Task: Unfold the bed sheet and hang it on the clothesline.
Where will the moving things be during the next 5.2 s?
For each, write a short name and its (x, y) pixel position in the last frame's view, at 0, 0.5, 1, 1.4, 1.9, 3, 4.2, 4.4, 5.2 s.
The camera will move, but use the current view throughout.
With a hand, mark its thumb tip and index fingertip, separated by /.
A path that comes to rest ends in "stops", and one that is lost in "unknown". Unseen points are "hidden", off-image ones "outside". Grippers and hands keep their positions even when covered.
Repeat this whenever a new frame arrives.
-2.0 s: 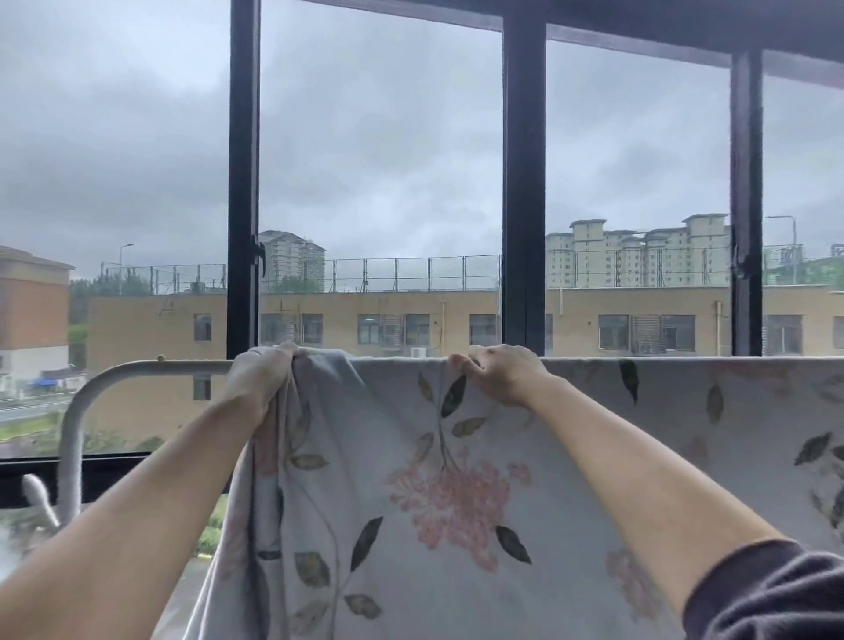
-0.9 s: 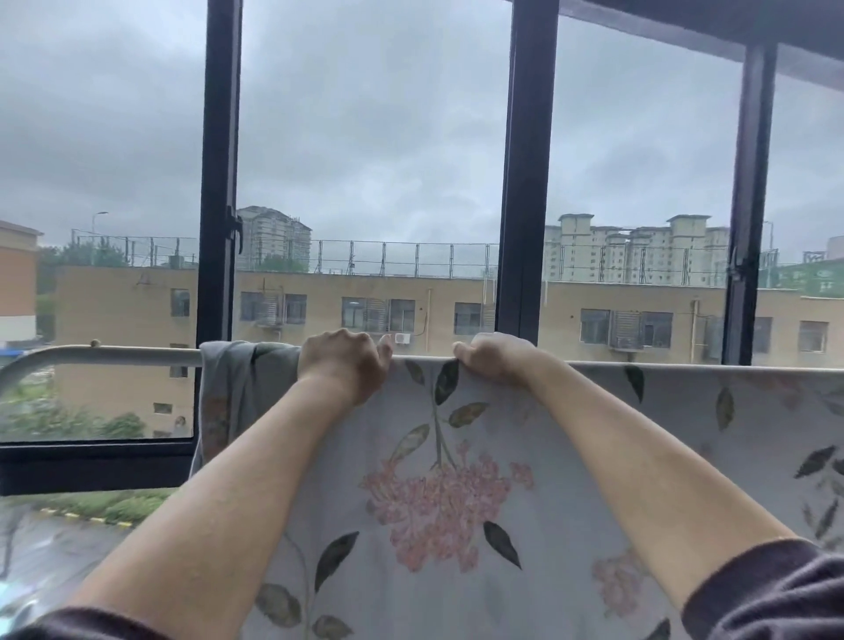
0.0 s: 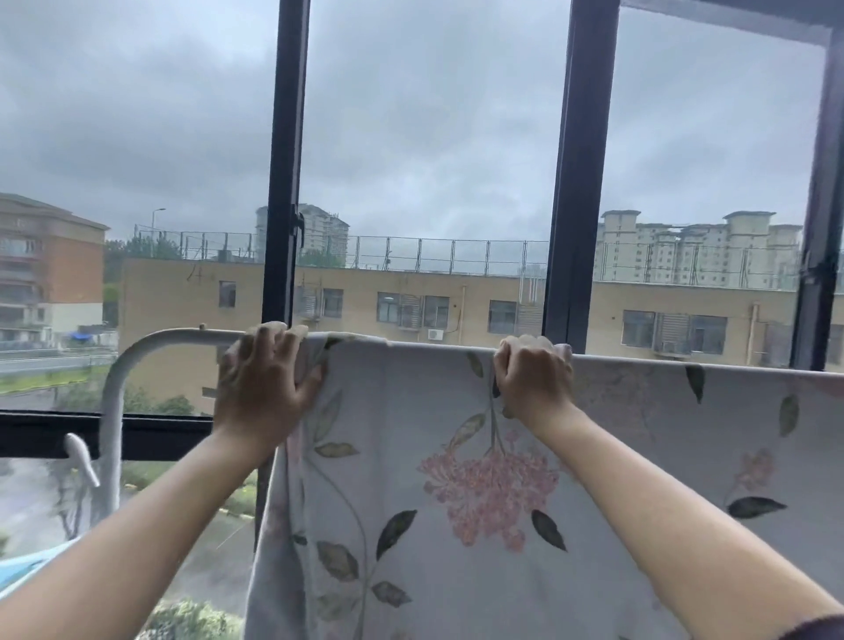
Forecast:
floral bed sheet: (554, 495) (498, 496) (489, 539) (438, 504) (427, 507) (334, 488) (346, 496) (355, 498) (363, 526)
left hand: (317, 359)/(298, 339) (284, 428)/(307, 421) (340, 385)/(360, 408) (209, 270)/(229, 280) (244, 309)/(258, 324) (69, 300)/(92, 319) (84, 322)/(88, 326) (134, 327)/(140, 326) (211, 437)/(218, 373)
right hand: (509, 341)/(507, 366) (323, 381)/(334, 382) (384, 318)/(372, 329) (398, 316)/(396, 325) (350, 343)/(351, 345) (291, 324)/(320, 354) (319, 331)/(330, 357) (330, 335)/(329, 345) (343, 400)/(346, 351)

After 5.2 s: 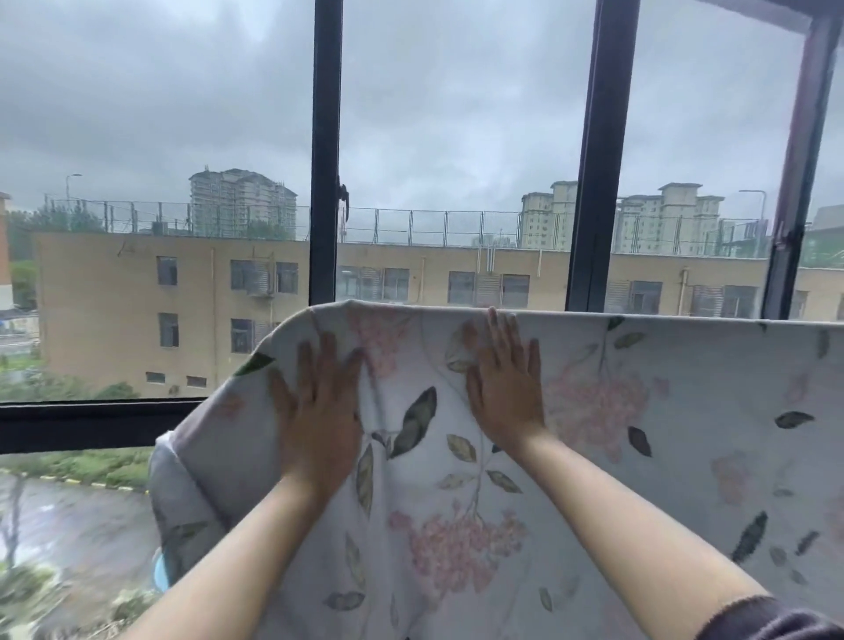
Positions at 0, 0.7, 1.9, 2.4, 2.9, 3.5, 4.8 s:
floral bed sheet: (501, 475) (506, 502) (449, 527) (470, 538) (535, 556) (556, 512) (538, 626)
left hand: (349, 408)/(355, 347) outside outside outside (211, 596)/(141, 575) (517, 538)/(434, 517) outside
right hand: (474, 366)/(474, 320) outside/(498, 581) outside outside (381, 550)/(392, 542) (621, 547)/(674, 532) outside

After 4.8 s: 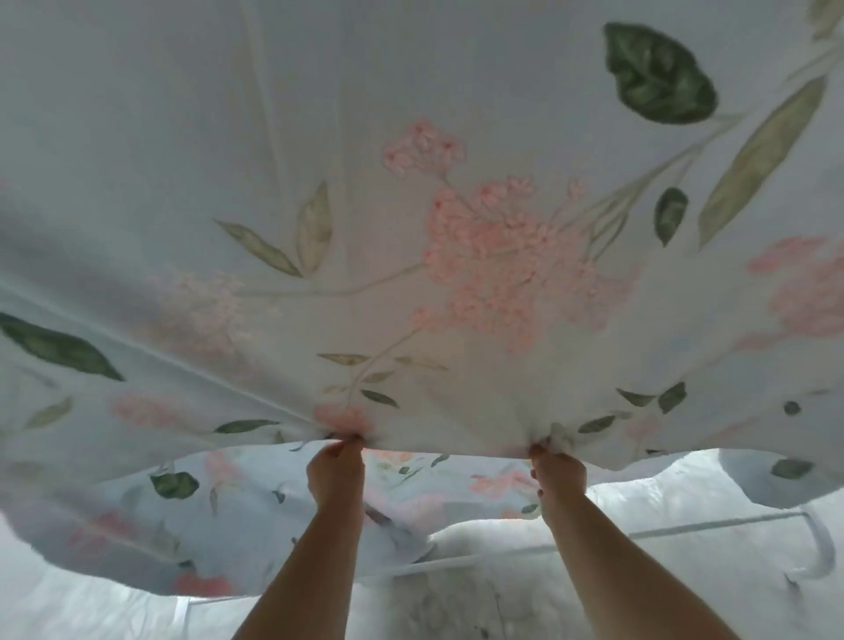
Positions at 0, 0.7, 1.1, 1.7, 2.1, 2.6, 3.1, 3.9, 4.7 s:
floral bed sheet: (422, 264) (481, 350) (494, 324) outside outside outside outside hidden hidden
left hand: (359, 443)/(367, 460) (438, 530)/(447, 542) (444, 553)/(452, 574) outside unknown
right hand: (529, 449)/(525, 461) (587, 536)/(582, 548) (581, 539)/(577, 549) outside unknown

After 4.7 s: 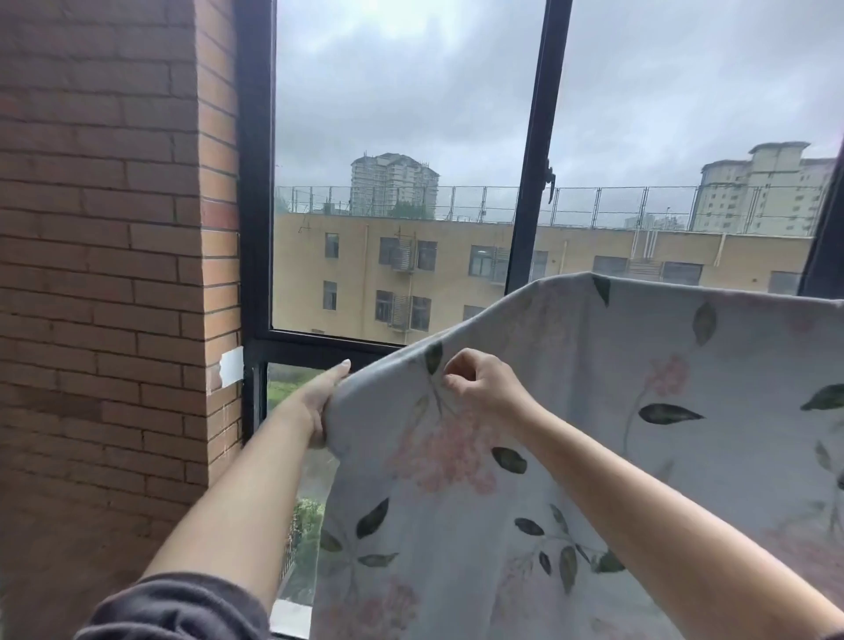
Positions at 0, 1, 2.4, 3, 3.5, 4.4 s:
floral bed sheet: (593, 442) (521, 438) (525, 414) (517, 418) (518, 410) (503, 392)
left hand: (356, 364)/(369, 394) (275, 313)/(298, 342) (252, 261)/(263, 253) (292, 380)/(283, 398) (261, 288)/(263, 301) (235, 243)/(233, 246)
right hand: (449, 375)/(444, 378) (412, 326)/(419, 288) (584, 270)/(591, 291) (545, 277)/(552, 283) (546, 273)/(552, 279) (570, 268)/(574, 285)

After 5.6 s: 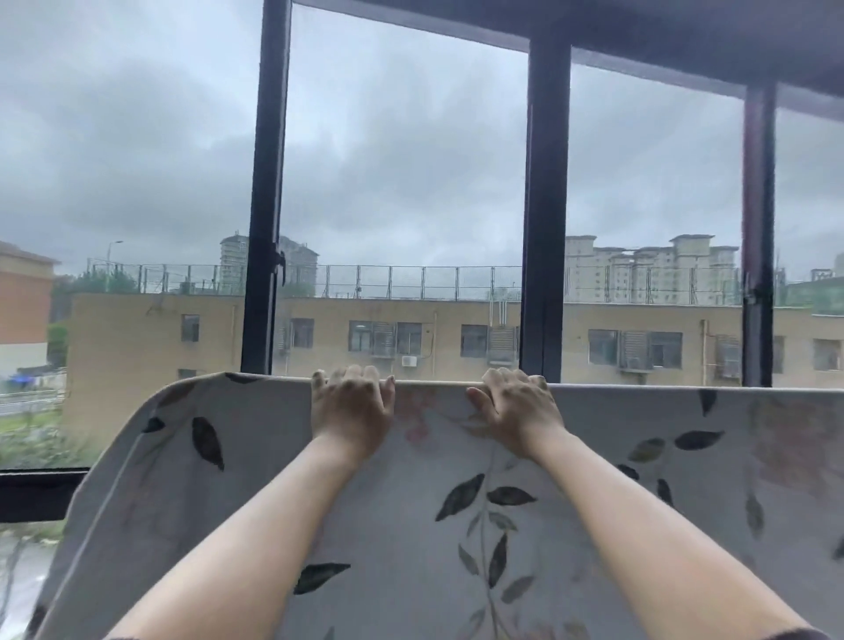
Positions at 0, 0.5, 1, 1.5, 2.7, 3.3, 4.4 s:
floral bed sheet: (448, 508) (600, 499) (732, 479) outside outside outside outside
left hand: (386, 377)/(371, 391) (532, 381)/(518, 402) (678, 384)/(669, 403) (789, 388)/(777, 404) outside outside outside
right hand: (467, 387)/(488, 397) (622, 386)/(624, 398) (764, 387)/(758, 400) outside outside outside outside

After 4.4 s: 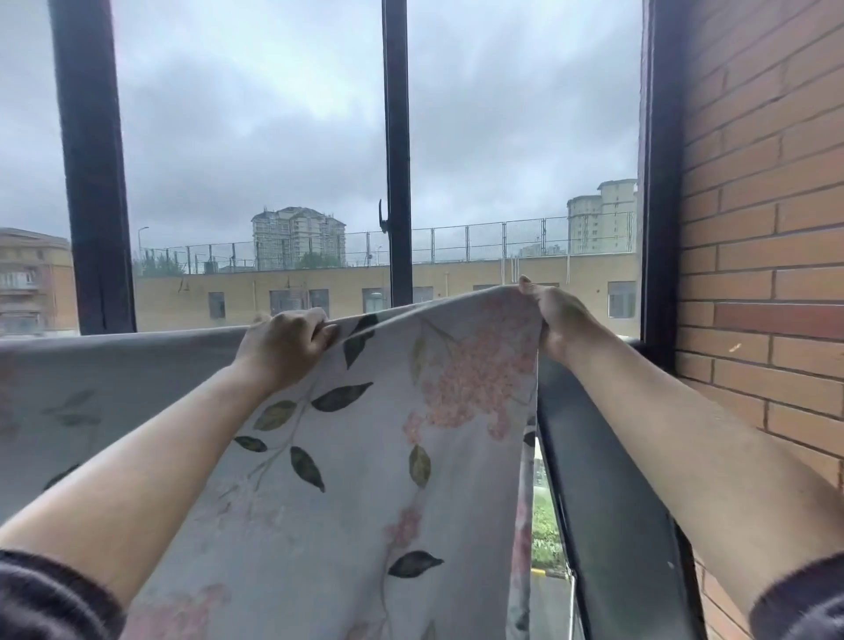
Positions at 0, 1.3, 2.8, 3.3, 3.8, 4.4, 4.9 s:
floral bed sheet: (316, 482) (351, 511) hidden hidden (309, 569) (80, 614) (188, 522)
left hand: (338, 321)/(318, 338) (376, 406)/(385, 416) unknown
right hand: (514, 282)/(501, 295) (567, 315)/(561, 322) unknown

